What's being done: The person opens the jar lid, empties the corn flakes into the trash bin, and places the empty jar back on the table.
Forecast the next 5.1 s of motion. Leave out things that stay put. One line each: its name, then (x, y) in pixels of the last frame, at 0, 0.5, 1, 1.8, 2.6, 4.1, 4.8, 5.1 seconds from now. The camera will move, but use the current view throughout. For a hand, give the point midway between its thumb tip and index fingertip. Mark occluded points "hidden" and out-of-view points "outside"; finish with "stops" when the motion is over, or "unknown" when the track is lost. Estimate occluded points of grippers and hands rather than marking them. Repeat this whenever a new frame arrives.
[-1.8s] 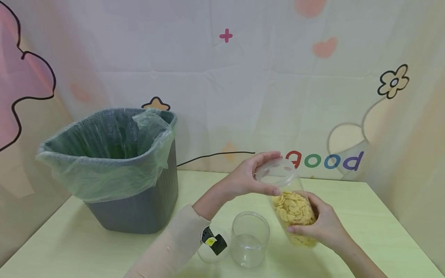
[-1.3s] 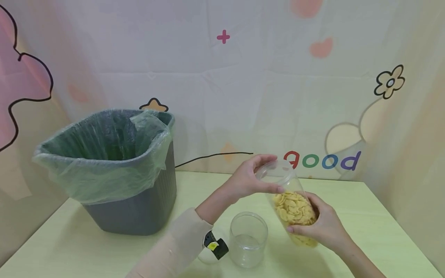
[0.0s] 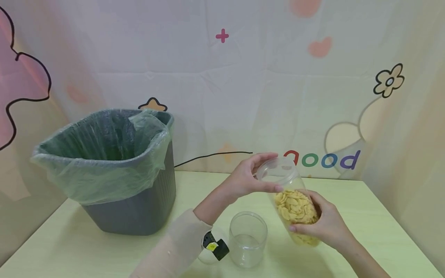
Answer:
tall clear plastic jar: (293, 205) (293, 204) (294, 205) (294, 205) (296, 207) (295, 207) (306, 209) (317, 208)
right hand: (289, 204) (289, 203) (290, 203) (290, 204) (291, 207) (291, 208) (301, 207) (311, 206)

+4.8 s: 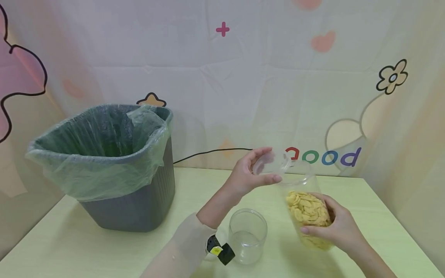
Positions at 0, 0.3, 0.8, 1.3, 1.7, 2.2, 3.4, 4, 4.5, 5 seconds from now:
tall clear plastic jar: (307, 207) (317, 206) (336, 204) (351, 203) (357, 201) (344, 202) (319, 200) (322, 200) (334, 196) (339, 189)
round translucent plastic lid: (272, 163) (274, 166) (285, 175) (304, 191) (309, 203) (296, 211) (289, 231) (288, 233) (287, 232) (285, 232)
left hand: (273, 161) (275, 162) (285, 168) (302, 185) (306, 195) (296, 202) (290, 219) (290, 216) (302, 212) (302, 202)
right hand: (301, 205) (312, 204) (327, 202) (342, 202) (346, 201) (336, 200) (314, 199) (316, 198) (326, 195) (330, 191)

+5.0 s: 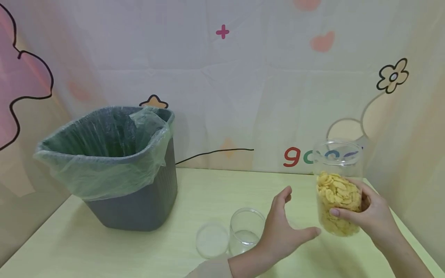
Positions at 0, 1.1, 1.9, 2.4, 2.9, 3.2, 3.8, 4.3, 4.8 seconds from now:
tall clear plastic jar: (339, 188) (297, 160) (250, 138) (223, 128) (195, 122) (185, 121) (179, 123) (172, 120) (169, 116)
left hand: (302, 201) (253, 181) (198, 157) (154, 140) (117, 123) (100, 119) (83, 112) (88, 121) (88, 128)
right hand: (330, 190) (292, 167) (252, 147) (230, 137) (204, 131) (198, 129) (191, 129) (184, 127) (183, 120)

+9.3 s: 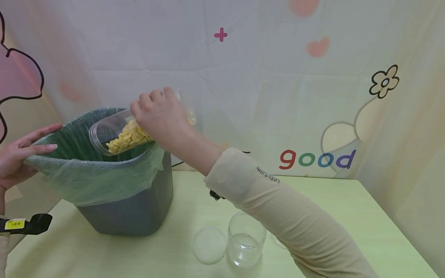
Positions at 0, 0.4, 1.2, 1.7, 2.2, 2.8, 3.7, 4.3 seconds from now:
right hand: (157, 113) (152, 112) (147, 111) (147, 111) (142, 112) (141, 113) (144, 111) (141, 115)

